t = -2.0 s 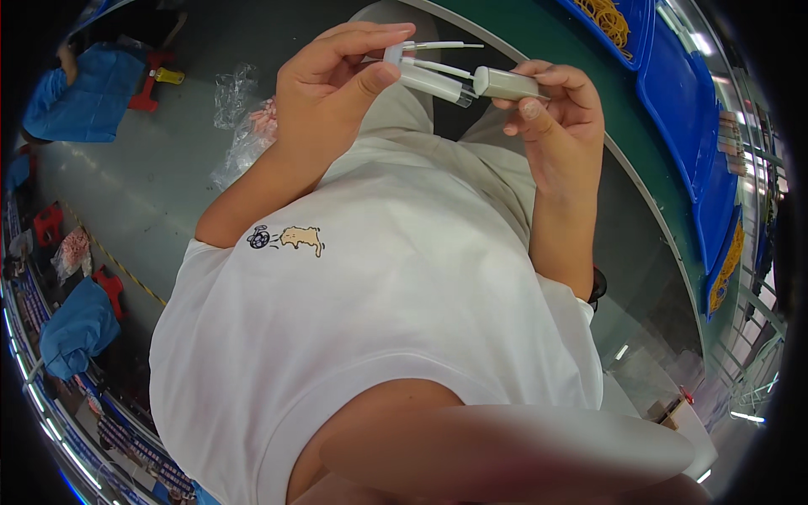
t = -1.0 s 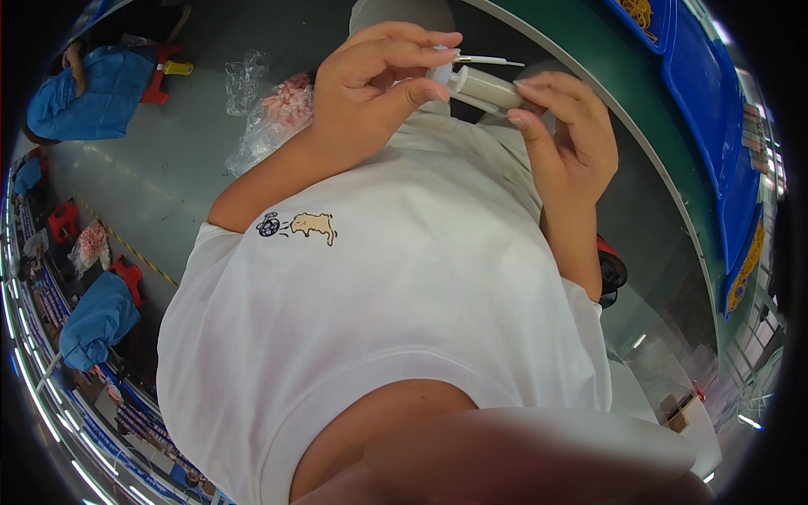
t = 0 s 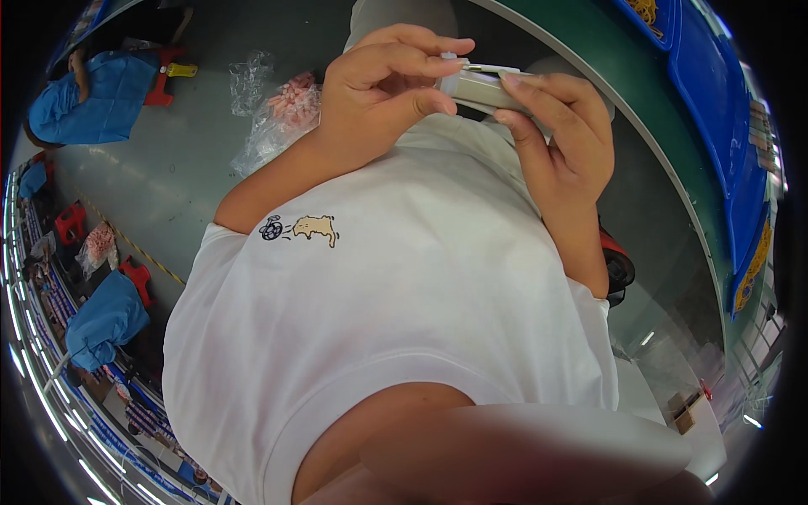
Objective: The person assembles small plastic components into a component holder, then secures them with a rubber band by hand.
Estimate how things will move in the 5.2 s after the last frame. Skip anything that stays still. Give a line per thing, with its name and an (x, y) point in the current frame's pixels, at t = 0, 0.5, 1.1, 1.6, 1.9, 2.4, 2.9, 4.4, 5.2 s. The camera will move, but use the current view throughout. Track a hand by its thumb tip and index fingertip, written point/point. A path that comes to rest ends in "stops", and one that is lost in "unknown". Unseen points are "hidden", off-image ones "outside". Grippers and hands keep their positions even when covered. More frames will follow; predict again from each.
pronged holder with white tube fitted: (460, 74) (483, 48) (456, 67) (364, 49) (335, 60) (291, 29) (412, 50) (462, 75) (456, 58)
beige plastic tube: (482, 91) (494, 73) (474, 93) (376, 56) (346, 68) (317, 46) (431, 85) (468, 115) (448, 98)
pink plastic tube: hidden hidden hidden hidden hidden outside (520, 69) (497, 104) (467, 77)
left hand: (450, 114)/(456, 69) (445, 87)/(452, 30) (434, 93)/(438, 45) (344, 60)/(358, 42) (311, 71)/(327, 55) (288, 60)/(256, 24) (398, 85)/(388, 31) (442, 115)/(454, 74) (427, 86)/(446, 36)
right hand: (497, 113)/(508, 82) (509, 106)/(520, 80) (496, 122)/(502, 101) outside unknown

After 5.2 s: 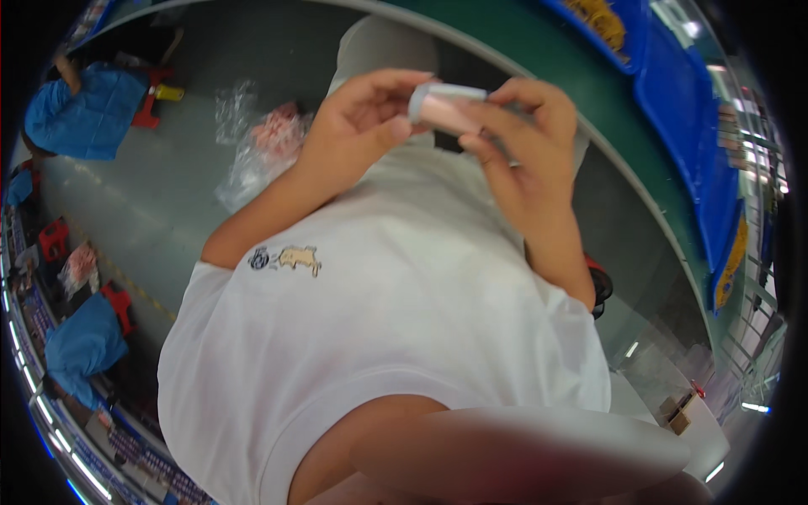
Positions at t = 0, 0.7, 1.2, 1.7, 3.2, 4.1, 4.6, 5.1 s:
pronged holder with white tube fitted: (437, 95) (381, 81) (389, 91) (417, 114) (399, 73) (410, 52) (411, 102) (475, 169)
beige plastic tube: (429, 132) (411, 118) (415, 131) (441, 148) hidden hidden (420, 101) hidden
pink plastic tube: (448, 115) (343, 130) (358, 138) (410, 145) (394, 91) (392, 57) (433, 115) (474, 188)
yellow rubber band: hidden hidden hidden hidden hidden (437, 86) (433, 105) (478, 173)
left hand: (410, 121)/(428, 74) (307, 107)/(380, 56) (330, 111)/(395, 64) (373, 129)/(417, 102) (351, 69)/(392, 58) (371, 44)/(413, 46) (398, 120)/(401, 86) (454, 172)/(474, 145)
right hand: (476, 141)/(469, 110) (445, 194)/(468, 121) (420, 176)/(446, 112) (447, 144)/(453, 105) (624, 50)/(617, 10) (481, 122)/(502, 82) (422, 125)/(472, 34) (497, 110)/(485, 117)

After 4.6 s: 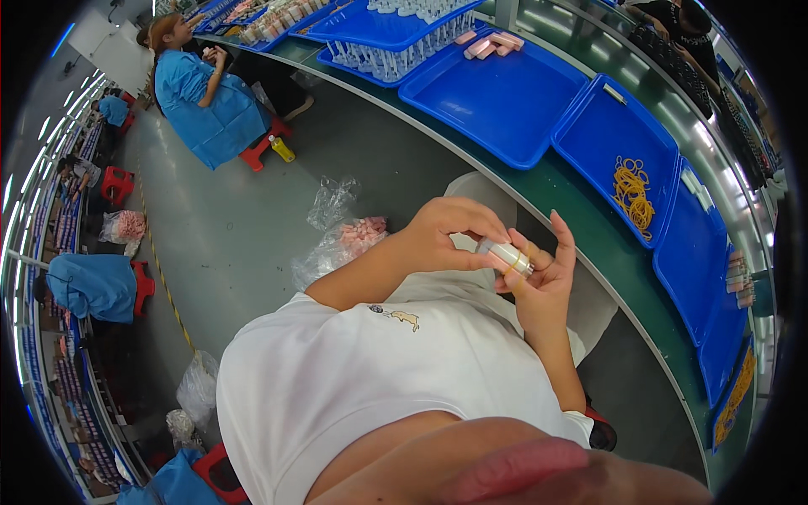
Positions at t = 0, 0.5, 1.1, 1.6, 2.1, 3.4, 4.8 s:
pronged holder with white tube fitted: (502, 255) (530, 314) (683, 321) (738, 302) hidden hidden hidden
pink plastic tube: (511, 268) (523, 320) hidden hidden hidden hidden hidden
yellow rubber band: (516, 261) (531, 318) (683, 322) (737, 303) hidden hidden hidden
left hand: (490, 265)/(501, 242) (516, 313)/(534, 296) (551, 303)/(568, 294) (497, 267)/(500, 262) (452, 224)/(454, 221) outside (421, 167)/(451, 175)
right hand: (506, 273)/(552, 214) (555, 273)/(545, 277) (674, 334)/(694, 326) (737, 302)/(749, 291) (736, 283)/(733, 264) (728, 262)/(736, 263) (749, 230)/(752, 223)

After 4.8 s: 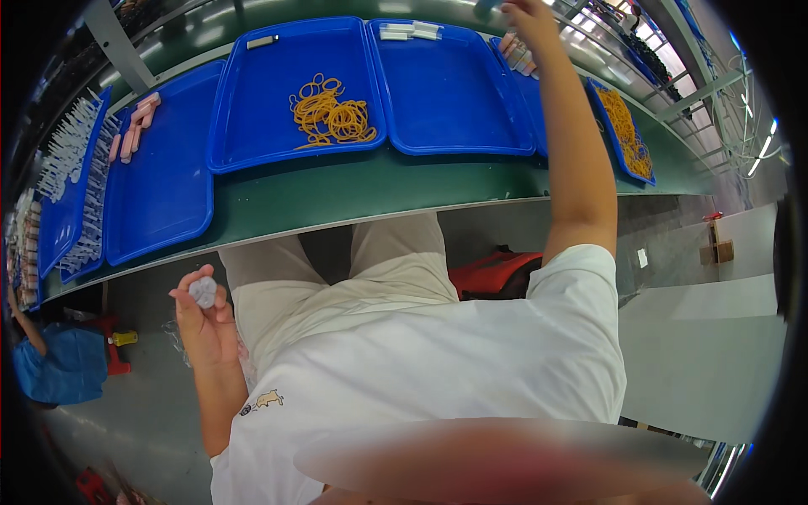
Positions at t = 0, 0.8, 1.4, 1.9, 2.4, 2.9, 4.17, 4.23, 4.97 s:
white three-pronged holder: (203, 292) (242, 259) (276, 290) (274, 296) (305, 296) (304, 293) (281, 286) (274, 287) (220, 289)
white plastic tube: hidden (418, 85) (340, 238) (338, 246) (327, 270) (310, 275) (297, 273) (287, 272) (214, 272)
beige plastic tube: (263, 42) hidden hidden hidden hidden hidden hidden hidden (277, 33)
left hand: (167, 297)/(191, 272) (217, 282)/(217, 243) (259, 306)/(253, 265) (264, 311)/(253, 270) (307, 313)/(290, 280) (302, 311)/(293, 271) (264, 293)/(270, 269) (259, 295)/(258, 274) (202, 309)/(204, 272)
right hand: (503, 10)/(502, 2) (432, 93)/(424, 83) (355, 233)/(340, 223) (349, 245)/(335, 232) (342, 274)/(321, 258) (331, 285)/(309, 272) (333, 285)/(310, 239) (341, 238)/(323, 202) (281, 34)/(279, 26)

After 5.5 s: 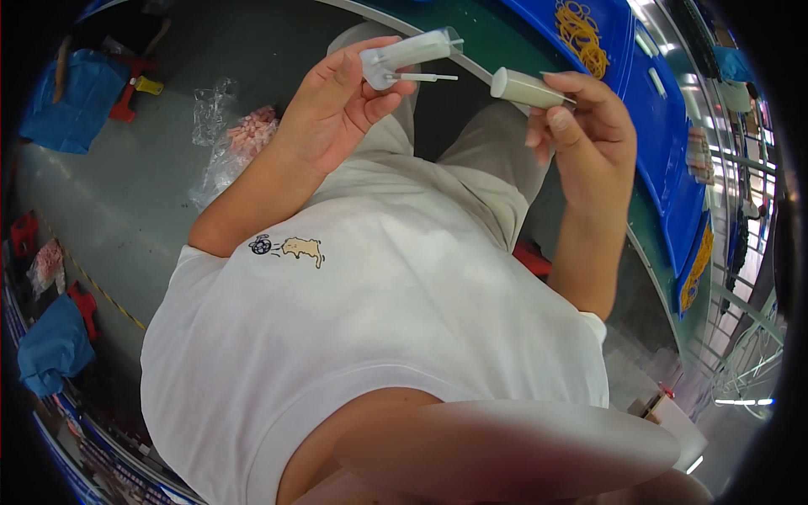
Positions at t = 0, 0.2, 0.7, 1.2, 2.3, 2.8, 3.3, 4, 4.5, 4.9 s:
white three-pronged holder: (391, 71) (403, 83) (407, 97) (406, 97) (407, 104) (416, 113) (415, 118) (405, 116) (320, 92) (293, 107)
white plastic tube: (420, 49) (440, 87) (437, 110) (432, 113) (428, 120) (425, 125) hidden hidden (341, 86) (315, 96)
beige plastic tube: (528, 90) (520, 119) (503, 132) (501, 130) (481, 135) (466, 137) (443, 132) (439, 120) (341, 99) (311, 118)
left hand: (344, 54)/(392, 44) (367, 40)/(411, 71) (385, 51)/(407, 88) (390, 51)/(405, 89) (402, 61)/(402, 97) (413, 69)/(414, 103) (415, 78)/(420, 108) (403, 84)/(423, 103) (307, 97)/(321, 74) (269, 104)/(291, 88)
right hand: (551, 115)/(547, 78) (539, 145)/(545, 111) (523, 155)/(525, 124) (531, 150)/(521, 118) (485, 158)/(500, 127) (469, 161)/(487, 131) (452, 154)/(465, 125) (454, 136)/(459, 104) outside outside

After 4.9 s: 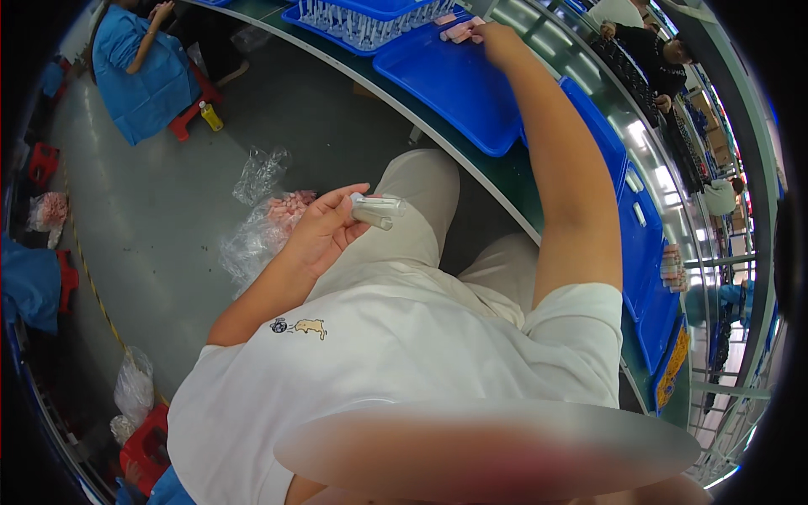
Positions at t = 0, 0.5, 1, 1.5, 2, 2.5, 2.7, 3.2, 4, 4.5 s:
white three-pronged holder: (362, 205) (371, 189) (448, 194) (493, 225) (492, 236) (495, 246) (492, 250) (491, 247) (480, 247) (482, 248)
white plastic tube: (381, 202) (394, 189) (469, 195) (511, 227) (511, 235) (516, 248) (515, 251) (515, 250) (505, 255) (508, 254)
beige plastic tube: (374, 218) (385, 206) (457, 217) (497, 248) (499, 255) (503, 267) (500, 269) (503, 270) (468, 260) (472, 258)
pink plastic tube: (472, 28) (493, 91) (516, 225) (539, 262) (524, 264) (513, 263) (506, 261) (510, 261) (478, 232) (484, 232)
left hand: (346, 195)/(363, 188) (358, 183)/(372, 173) (436, 193)/(448, 174) (484, 225)/(497, 209) (484, 242)/(500, 222) (488, 257)/(504, 237) (488, 263)/(503, 243) (486, 260)/(504, 237) (464, 217)/(491, 222) (472, 219)/(493, 227)
right hand: (481, 38)/(471, 26) (493, 57)/(492, 43) (530, 229)/(526, 210) (552, 271)/(551, 254) (525, 280)/(537, 259) (509, 282)/(526, 262) (503, 278)/(521, 260) (505, 282)/(532, 249) (503, 269)/(528, 246) (497, 277)/(529, 244)

